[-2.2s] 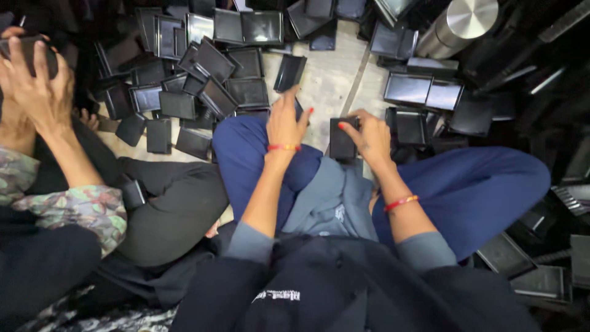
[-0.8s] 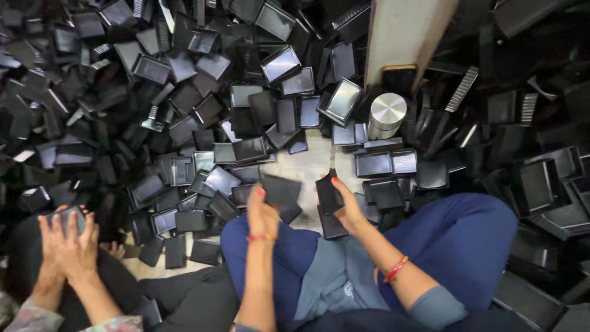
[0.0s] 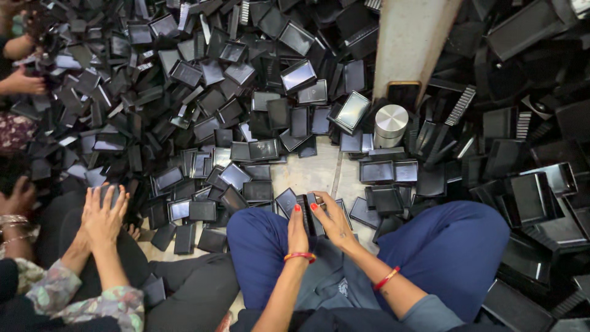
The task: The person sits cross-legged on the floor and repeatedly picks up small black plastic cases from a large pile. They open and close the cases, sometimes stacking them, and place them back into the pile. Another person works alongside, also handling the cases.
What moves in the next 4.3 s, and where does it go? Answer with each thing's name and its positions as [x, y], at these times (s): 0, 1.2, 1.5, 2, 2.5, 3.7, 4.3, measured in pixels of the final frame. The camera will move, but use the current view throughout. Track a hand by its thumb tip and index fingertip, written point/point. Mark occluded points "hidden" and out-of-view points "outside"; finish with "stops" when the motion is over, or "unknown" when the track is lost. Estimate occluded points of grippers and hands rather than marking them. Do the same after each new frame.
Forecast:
black plastic case half: [312, 212] [320, 207] [330, 214] [326, 215] [326, 215] [326, 215] hidden
black plastic case half: [287, 202] [287, 202] [287, 202] [297, 205] [325, 187] [335, 190] [323, 215]
black plastic case half: hidden hidden hidden hidden hidden [270, 182] [318, 216]
left hand: [296, 208]/[302, 202] [315, 222]/[312, 217] [324, 230]/[322, 231] [305, 225]/[291, 187] [333, 218]/[321, 178] [264, 180]/[268, 164] [315, 206]/[310, 193]
right hand: [313, 208]/[312, 193] [336, 198]/[333, 191] [340, 210]/[344, 201] [339, 209]/[341, 196] [350, 187]/[330, 186] [345, 187]/[334, 174] [321, 207]/[319, 191]

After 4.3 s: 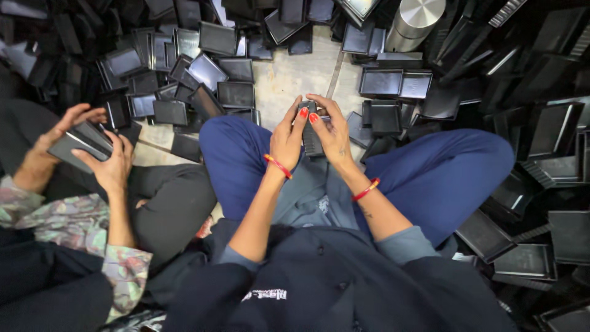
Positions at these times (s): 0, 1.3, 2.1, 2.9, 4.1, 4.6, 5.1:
black plastic case half: [313, 129] [320, 143] [320, 143] [320, 143] [320, 143] hidden hidden
black plastic case half: hidden hidden [340, 94] [343, 104] [320, 100] [321, 117] [317, 113]
black plastic case half: hidden hidden hidden hidden [301, 94] [293, 114] [307, 112]
left hand: [303, 116]/[298, 99] [293, 100]/[287, 84] [340, 121]/[339, 115] [246, 79]/[245, 76] [298, 108]/[285, 85] [288, 107]/[287, 92] [307, 117]/[301, 98]
right hand: [310, 118]/[309, 98] [323, 118]/[335, 110] [356, 96]/[341, 92] [352, 97]/[352, 89] [306, 118]/[326, 78] [326, 109]/[320, 86] [319, 119]/[319, 94]

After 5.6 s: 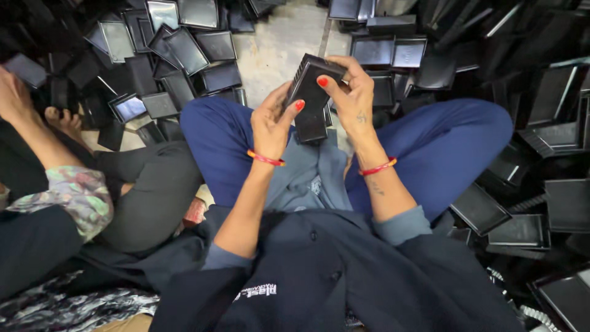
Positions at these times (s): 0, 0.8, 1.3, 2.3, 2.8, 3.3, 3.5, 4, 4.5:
black plastic case half: [315, 85] [311, 118] [311, 118] [311, 118] hidden hidden hidden hidden hidden
black plastic case half: [221, 77] [228, 74] [294, 64] [348, 57] [319, 98] [318, 95] [313, 90] [322, 85] [308, 114]
black plastic case half: hidden hidden hidden [238, 50] [298, 94] [298, 96] [300, 85] hidden hidden
left hand: [300, 105]/[293, 84] [242, 84]/[231, 78] [286, 64]/[289, 60] [230, 63]/[229, 51] [297, 80]/[299, 58] [296, 89]/[293, 64] [305, 93]/[296, 65] [308, 110]/[303, 88] [301, 126]/[291, 130]
right hand: [320, 78]/[327, 61] [315, 88]/[322, 77] [298, 93]/[321, 42] [340, 60]/[354, 35] [306, 96]/[312, 64] [319, 87]/[318, 59] [315, 91]/[315, 61] [330, 74]/[334, 57] [306, 95]/[311, 84]

